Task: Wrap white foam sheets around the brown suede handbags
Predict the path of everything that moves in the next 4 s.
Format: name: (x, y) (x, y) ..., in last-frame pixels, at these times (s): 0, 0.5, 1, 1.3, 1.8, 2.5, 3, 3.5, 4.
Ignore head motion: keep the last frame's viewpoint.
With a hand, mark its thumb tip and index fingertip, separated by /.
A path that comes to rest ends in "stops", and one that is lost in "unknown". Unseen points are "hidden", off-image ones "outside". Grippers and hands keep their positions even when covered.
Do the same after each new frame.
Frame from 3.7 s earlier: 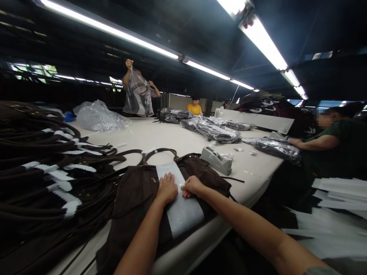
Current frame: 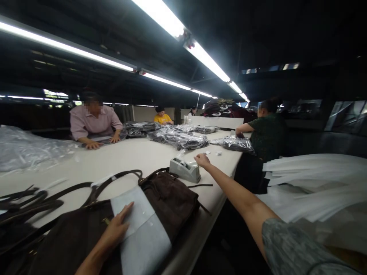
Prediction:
brown suede handbag: (123, 228) (130, 218) (132, 217) (128, 236) (132, 240) (134, 237) (128, 237) (129, 230) (125, 228)
white foam sheet: (140, 228) (141, 218) (142, 218) (144, 231) (139, 239) (140, 233) (140, 234) (145, 234) (141, 234)
piece of clear tape: hidden hidden (201, 168) (203, 176) (126, 229) (131, 239) hidden hidden hidden
left hand: (128, 224)/(135, 203) (130, 220)/(135, 204) (129, 220)/(134, 205) (131, 223)/(137, 203) (136, 211)/(137, 203) (136, 210)/(137, 203) (137, 218)/(139, 206) (139, 222)/(137, 211) (135, 220)/(135, 211)
right hand: (194, 157)/(194, 160) (192, 165)/(195, 164) (202, 170)/(203, 172) (201, 175)/(201, 179) (125, 227)/(126, 228) (129, 249)/(137, 243) (135, 240)/(138, 220) (122, 204)/(124, 194) (132, 215)/(134, 202)

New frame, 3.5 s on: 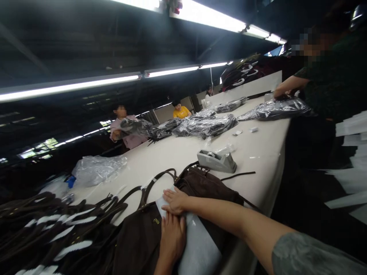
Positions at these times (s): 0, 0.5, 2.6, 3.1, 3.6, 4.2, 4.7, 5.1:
brown suede handbag: (175, 228) (170, 227) (187, 205) (200, 203) (191, 213) (194, 226) (185, 245) (172, 269)
white foam sheet: (189, 233) (186, 233) (183, 219) stops
left hand: (181, 220)/(178, 209) (178, 219)/(176, 209) (216, 186)/(207, 184) (237, 203)/(220, 191) (239, 208)/(227, 192) outside outside outside
right hand: (162, 207)/(162, 195) (173, 216)/(172, 201) (184, 169)/(183, 170) unknown

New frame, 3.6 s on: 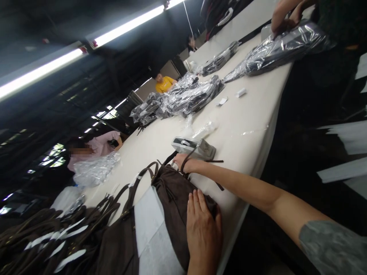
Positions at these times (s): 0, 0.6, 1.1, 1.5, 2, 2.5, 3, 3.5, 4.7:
brown suede handbag: (155, 229) (182, 213) (185, 207) (186, 208) (187, 208) (185, 206) (172, 207) (163, 226) (149, 204)
white foam sheet: (154, 233) (154, 233) (154, 233) (154, 233) (154, 233) (154, 233) (154, 233) (158, 242) (131, 226)
left hand: (211, 210)/(199, 192) outside outside outside outside outside outside outside outside/(115, 237)
right hand: (167, 167)/(165, 167) (174, 186)/(172, 176) unknown

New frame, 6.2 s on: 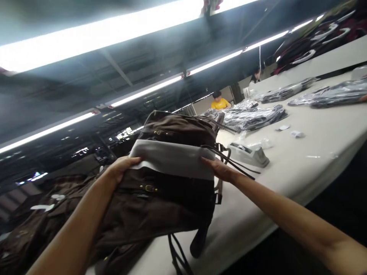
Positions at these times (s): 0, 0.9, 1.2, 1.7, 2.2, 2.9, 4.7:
brown suede handbag: (169, 168) (181, 160) (184, 161) (193, 144) stops
white foam sheet: (172, 159) (180, 160) (183, 162) (192, 144) stops
brown suede handbag: hidden hidden hidden hidden (107, 186) (96, 192) (195, 213)
right hand: (202, 158)/(199, 158) (192, 146)/(191, 145) (206, 160)/(204, 158) (210, 168)/(210, 170) (210, 180)/(207, 180) (210, 180)/(208, 181) (214, 167)/(217, 162)

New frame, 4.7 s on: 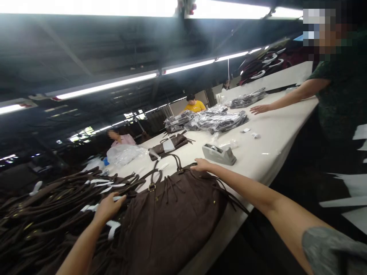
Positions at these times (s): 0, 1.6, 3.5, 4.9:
brown suede handbag: (169, 222) (180, 212) (180, 194) (171, 213)
left hand: (123, 195)/(119, 196) (148, 227)/(146, 228) (198, 177)/(199, 174) (218, 197)/(214, 187)
right hand: (189, 169)/(192, 163) (203, 175)/(207, 172) unknown

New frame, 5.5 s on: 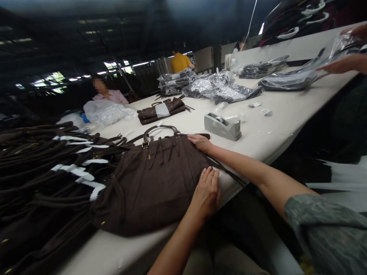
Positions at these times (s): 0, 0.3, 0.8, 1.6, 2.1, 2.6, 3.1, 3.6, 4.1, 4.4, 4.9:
brown suede handbag: (155, 185) (150, 187) (163, 175) (181, 175) (158, 182) (158, 183) (163, 172) (159, 166) (163, 161) (159, 164) (161, 166)
left hand: (219, 190)/(219, 171) (219, 189)/(221, 173) (216, 169)/(212, 156) (131, 201)/(129, 195) (134, 210)/(131, 195) (153, 215)/(149, 202) (133, 197)/(127, 190) (136, 180)/(134, 175) (119, 177)/(131, 168) (124, 183)/(139, 171) (128, 186)/(142, 175)
right hand: (191, 140)/(186, 137) (194, 159)/(194, 149) (194, 146)/(192, 141) (138, 170)/(123, 171) (202, 182)/(194, 170) (208, 167)/(208, 156) (200, 137)/(207, 133) (182, 175)/(175, 153) (195, 148)/(189, 144) (204, 150)/(196, 150) (166, 188)/(165, 179)

